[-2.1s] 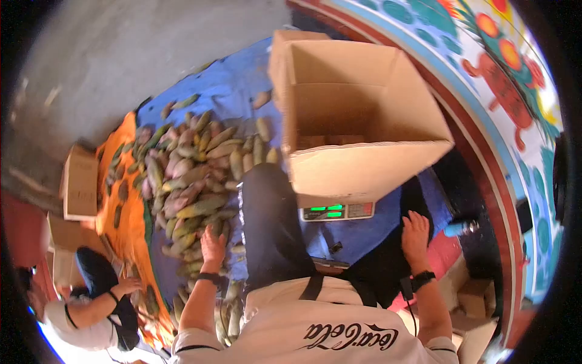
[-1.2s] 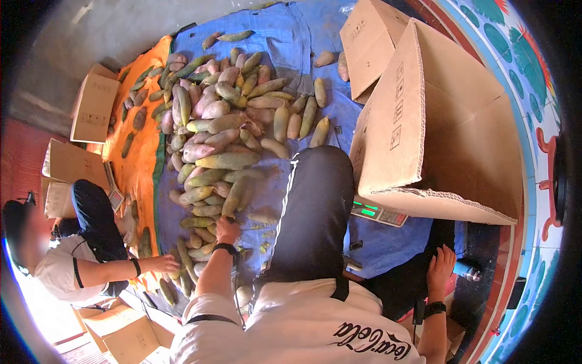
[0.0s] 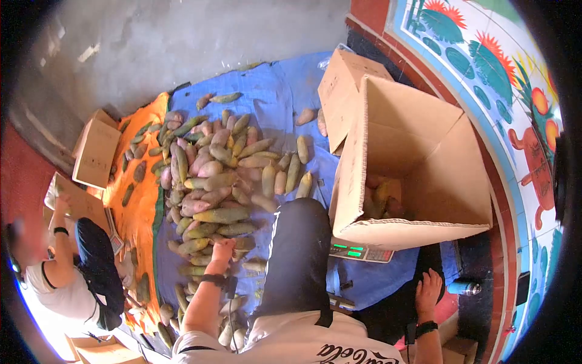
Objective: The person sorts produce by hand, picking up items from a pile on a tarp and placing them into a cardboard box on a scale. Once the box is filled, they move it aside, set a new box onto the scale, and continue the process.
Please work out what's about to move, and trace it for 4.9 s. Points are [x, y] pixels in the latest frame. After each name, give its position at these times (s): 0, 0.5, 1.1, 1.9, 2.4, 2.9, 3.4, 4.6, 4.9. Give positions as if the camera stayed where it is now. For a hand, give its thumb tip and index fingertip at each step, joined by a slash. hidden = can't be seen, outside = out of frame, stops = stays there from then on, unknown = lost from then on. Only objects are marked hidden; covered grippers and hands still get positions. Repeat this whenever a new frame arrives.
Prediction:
long yellow-green radish: [239, 244] [305, 147] hidden hidden hidden hidden hidden hidden hidden
left hand: [233, 239]/[236, 247] [279, 178]/[289, 198] [403, 205]/[399, 205] [239, 223]/[238, 225] [250, 274]/[249, 272] [259, 274]/[260, 271] [244, 280]/[242, 279] [202, 210]/[199, 201] [195, 219]/[187, 213]

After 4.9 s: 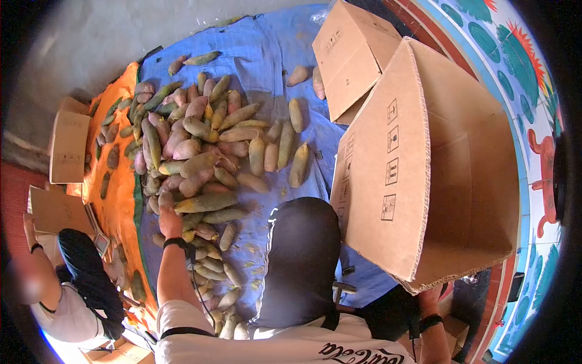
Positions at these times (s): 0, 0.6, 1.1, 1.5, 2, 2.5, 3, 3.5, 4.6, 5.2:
large pink radish: [166, 201] [167, 223] [202, 166] [460, 215] [453, 266] hidden hidden hidden hidden hidden
left hand: [176, 210]/[166, 205] [165, 234]/[165, 226] [158, 222]/[183, 207] [409, 270]/[405, 236] [449, 264]/[456, 243] [326, 242]/[323, 213] [322, 245]/[317, 219] [268, 229]/[268, 208] [212, 252]/[205, 248] [205, 246]/[197, 232]

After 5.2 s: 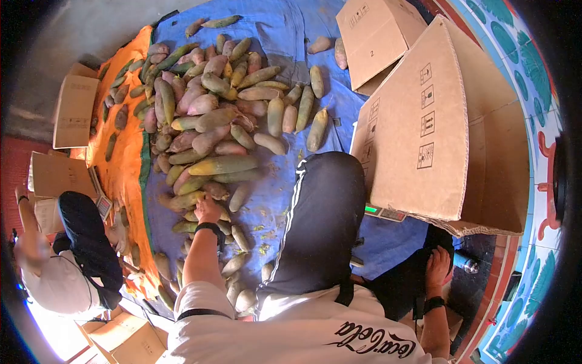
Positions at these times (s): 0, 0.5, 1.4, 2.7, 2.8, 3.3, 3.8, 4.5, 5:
short yellow-green radish: [186, 200] [187, 200] [210, 209] [512, 245] hidden hidden hidden hidden hidden
left hand: [215, 206]/[207, 191] [210, 207]/[204, 192] [224, 214]/[222, 215] [499, 216]/[508, 199] [507, 225]/[518, 203] [302, 166]/[310, 157] [222, 207]/[222, 203] [225, 248]/[225, 247] [231, 271]/[231, 264]

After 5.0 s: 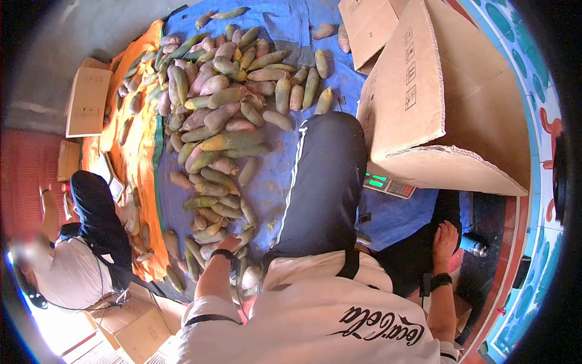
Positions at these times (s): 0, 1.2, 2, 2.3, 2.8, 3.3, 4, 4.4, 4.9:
pale green radish with orange tip: hidden [210, 236] [257, 188] [253, 186] [255, 187] [254, 190] [257, 184] [246, 172] [313, 4]
left hand: [239, 246]/[239, 239] [227, 257]/[225, 255] [225, 211]/[223, 211] [241, 233]/[237, 230] [251, 210]/[242, 200] [254, 210]/[254, 209] [256, 200]/[255, 202] [246, 169]/[248, 173] [310, 73]/[302, 32]

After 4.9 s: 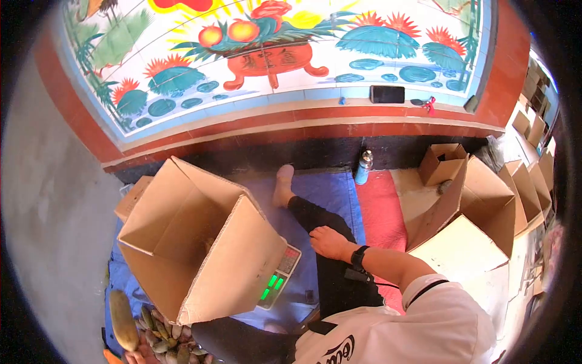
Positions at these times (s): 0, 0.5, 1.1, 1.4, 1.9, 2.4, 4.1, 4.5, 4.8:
left hand: [148, 353]/[133, 343] [161, 341]/[158, 332] outside outside outside [284, 359]/[279, 357] outside outside outside

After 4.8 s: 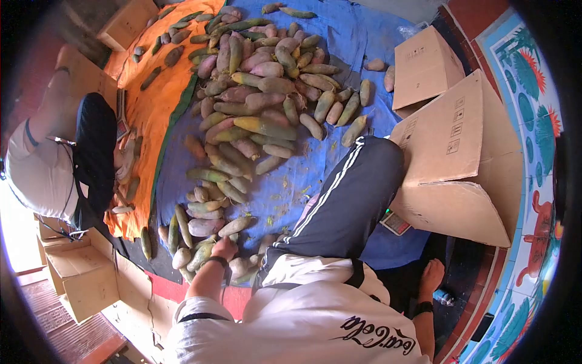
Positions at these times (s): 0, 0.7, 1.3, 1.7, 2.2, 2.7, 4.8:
small grey-green radish: [232, 238] [251, 181] [288, 196] [288, 196] [288, 196] [288, 196] hidden
pale pinkish-green radish: [236, 226] [236, 226] [236, 226] [251, 206] [256, 183] [258, 176] hidden
left hand: [236, 245]/[228, 241] [243, 251]/[239, 247] [247, 266]/[238, 251] [259, 211]/[253, 197] [263, 184]/[254, 172] [255, 176]/[249, 167] unknown

